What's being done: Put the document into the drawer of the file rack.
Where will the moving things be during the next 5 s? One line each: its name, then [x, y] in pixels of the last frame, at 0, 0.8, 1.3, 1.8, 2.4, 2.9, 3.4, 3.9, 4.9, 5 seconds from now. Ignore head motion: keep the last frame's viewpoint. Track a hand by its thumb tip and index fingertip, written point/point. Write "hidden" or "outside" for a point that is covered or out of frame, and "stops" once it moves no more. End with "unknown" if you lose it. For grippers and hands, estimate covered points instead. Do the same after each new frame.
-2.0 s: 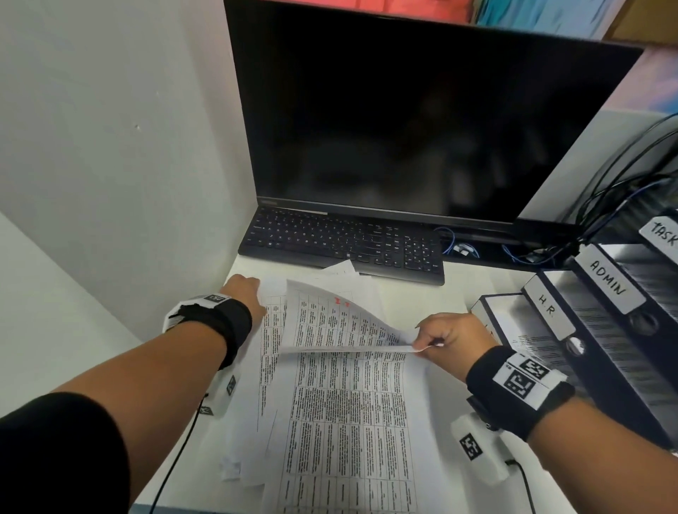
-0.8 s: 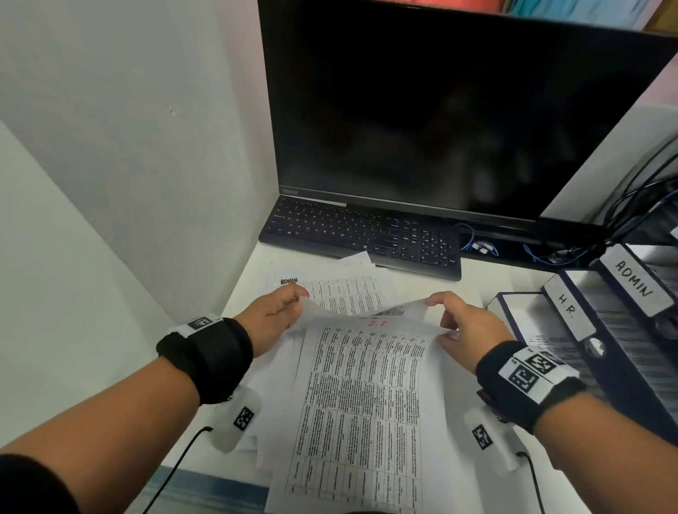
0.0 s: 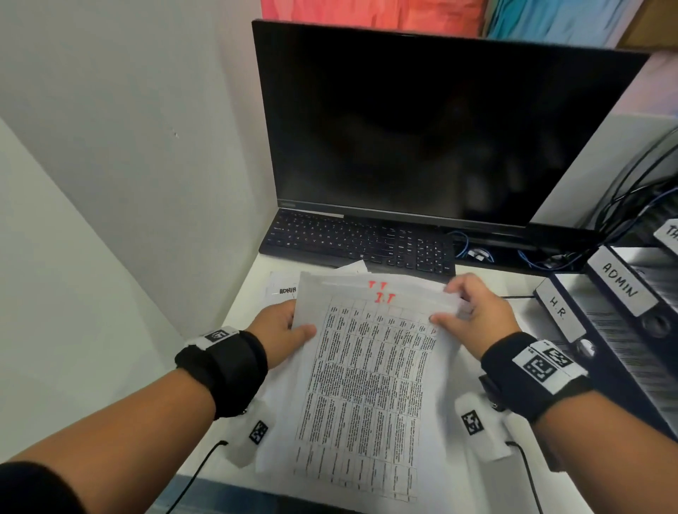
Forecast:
bunch of printed sheets marked I.T in red: [366, 387] [384, 268] [375, 291] [432, 308] [499, 280] [523, 346] [590, 394] [635, 410] [619, 403] [620, 407]
left hand: [317, 325]/[324, 312] [310, 240]/[314, 223] [317, 235]/[293, 195] [380, 223]/[392, 226] [392, 234]/[393, 236] [408, 303]/[402, 304] [461, 355]/[468, 355] [524, 370]/[528, 358] [517, 404]/[534, 384] [512, 399]/[545, 376]
right hand: [431, 317]/[442, 294] [457, 247]/[484, 225] [462, 244]/[452, 222] [485, 251]/[477, 231] [668, 351]/[667, 313] [677, 348]/[676, 306] outside outside outside outside

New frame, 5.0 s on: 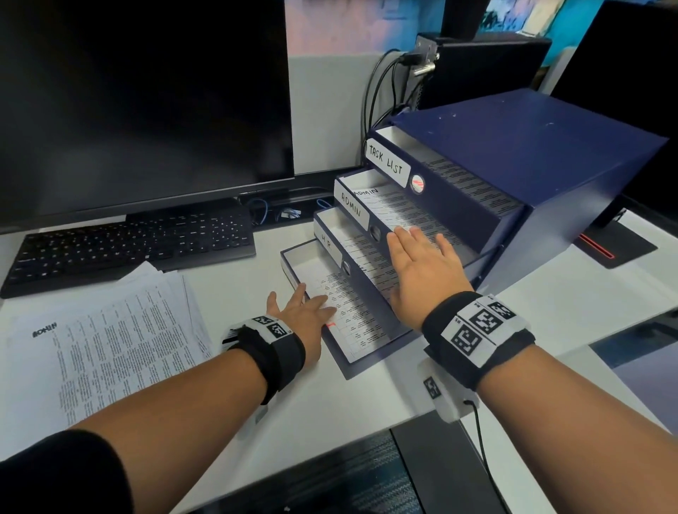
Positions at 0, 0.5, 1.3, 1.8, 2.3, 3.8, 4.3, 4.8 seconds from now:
bunch of printed sheets marked I.T in red: [347, 309] [328, 302] stops
printed document marked ADMIN: [106, 355] [106, 355] [106, 355] [87, 383] [90, 382] [80, 410] [146, 364] [183, 208]
left hand: [306, 337]/[333, 304] [180, 344]/[197, 311] [73, 375]/[29, 376] [51, 370]/[15, 365] [60, 366]/[42, 351] [106, 323]/[104, 287] [119, 279]/[136, 251] [101, 176]/[117, 195]
right hand: [390, 281]/[388, 225] [242, 313]/[229, 278] [186, 377]/[209, 358] [191, 376]/[206, 364] [196, 374]/[208, 359] [129, 304]/[141, 302] [224, 265]/[210, 265] [360, 214]/[376, 181]

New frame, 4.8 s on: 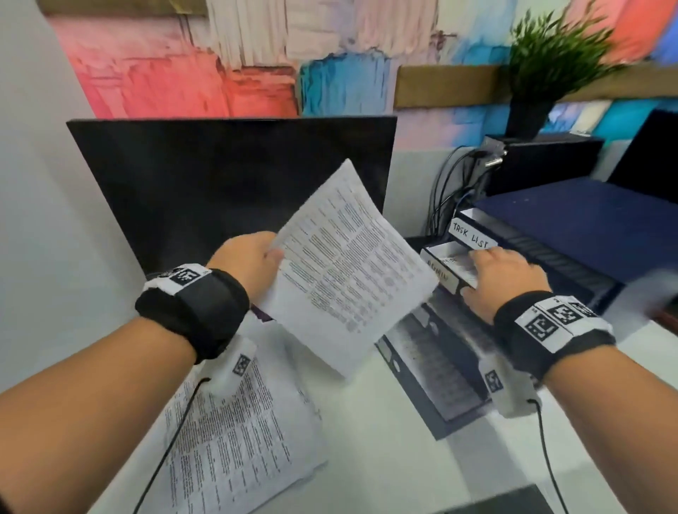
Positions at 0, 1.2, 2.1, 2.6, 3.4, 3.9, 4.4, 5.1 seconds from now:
printed document marked ADMIN: [344, 270] [431, 269] [507, 280] [523, 278] [527, 281] [411, 270] stops
left hand: [277, 244]/[280, 257] [357, 270]/[348, 263] [457, 299]/[468, 279] [461, 289]/[492, 280] [497, 330]/[508, 295] [347, 343]/[351, 320] [193, 412]/[180, 393] [166, 375]/[158, 368]
right hand: [461, 281]/[472, 254] [561, 287]/[570, 246] [558, 290]/[568, 246] [560, 288]/[567, 245] [559, 285]/[566, 245] [392, 334]/[378, 299] [283, 426]/[270, 421] [277, 437]/[263, 412]

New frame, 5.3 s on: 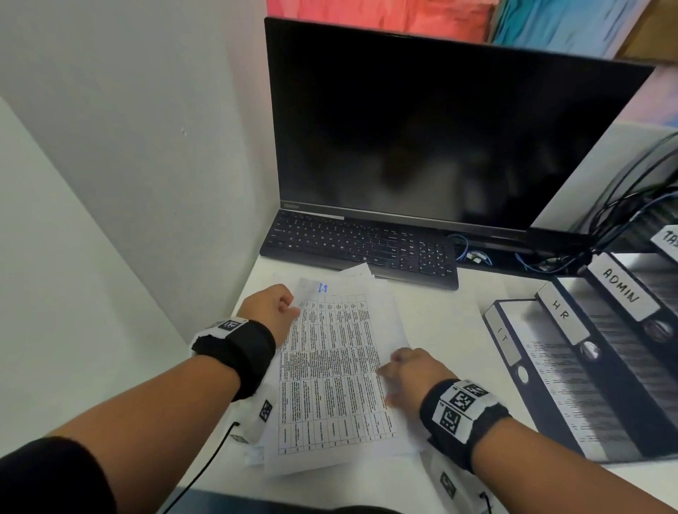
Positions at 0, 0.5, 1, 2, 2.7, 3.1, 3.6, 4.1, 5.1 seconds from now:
printed document marked I.T in blue: [334, 369] [351, 412] [367, 401] [495, 304] [532, 361] [564, 374] [594, 397] [584, 389] [565, 388]
left hand: [295, 307]/[288, 308] [326, 342]/[322, 341] [353, 304]/[360, 306] [399, 269]/[403, 277] [431, 330]/[431, 328] [472, 372]/[480, 353] [533, 383]/[559, 386] [555, 392]/[551, 382] [542, 398]/[556, 391]
right hand: [388, 396]/[373, 369] [376, 326]/[370, 295] [424, 322]/[425, 327] [625, 385]/[625, 340] outside outside outside outside outside

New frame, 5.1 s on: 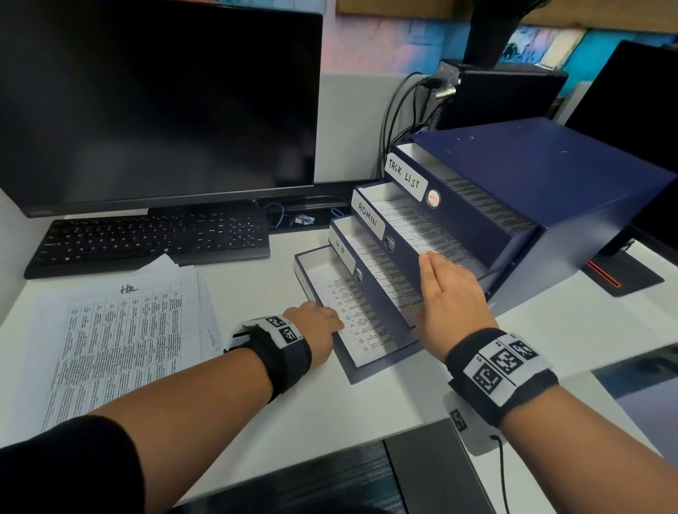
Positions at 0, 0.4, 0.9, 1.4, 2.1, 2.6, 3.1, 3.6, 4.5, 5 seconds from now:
printed document marked HR: [119, 344] [119, 344] [119, 344] [119, 344] [94, 371] [99, 370] [97, 406] [121, 404] [203, 364] [281, 240]
left hand: [329, 328]/[346, 318] [275, 316]/[299, 293] [101, 357]/[114, 335] [75, 350]/[48, 341] [62, 339]/[41, 321] [59, 343]/[41, 340] [58, 370]/[39, 376] [83, 380]/[48, 381] [177, 256]/[188, 266] [178, 210]/[199, 213]
right hand: [433, 327]/[428, 272] [394, 315]/[397, 267] [196, 354]/[190, 324] [174, 384]/[189, 351] [174, 383]/[184, 351] [177, 384]/[187, 349] [202, 331]/[218, 268] [198, 322]/[205, 299] [290, 262]/[293, 244] [482, 236]/[507, 202]

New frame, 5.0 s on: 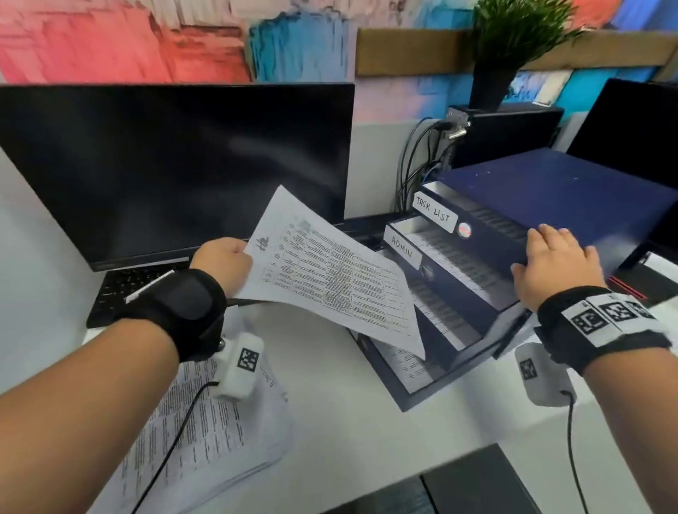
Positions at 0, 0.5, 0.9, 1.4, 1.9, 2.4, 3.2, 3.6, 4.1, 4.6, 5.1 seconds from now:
printed document marked HR: [334, 278] [371, 279] [409, 300] [428, 308] [425, 298] [425, 298] [425, 298] [425, 298] [425, 298] [425, 298] hidden
printed document marked I.T in red: [191, 424] [191, 424] [191, 424] [191, 424] [191, 424] [191, 424] [207, 401] [221, 429] [224, 439] [258, 431] [302, 371]
left hand: [244, 258]/[261, 258] [303, 283]/[304, 256] [397, 298]/[402, 291] [403, 330]/[423, 301] [356, 336]/[379, 301] [184, 404]/[174, 383] [126, 379]/[112, 386] [157, 402]/[135, 404] [192, 365]/[181, 321] [224, 341]/[216, 352] [237, 305]/[235, 314]
right hand: [517, 262]/[535, 230] [519, 255]/[534, 231] [512, 260]/[533, 231] [511, 262]/[531, 232] [472, 273]/[492, 226] [258, 382]/[255, 363] [242, 417]/[235, 396] [221, 371]/[216, 330] [228, 344]/[225, 346] [288, 334]/[288, 334] [355, 293]/[355, 264]

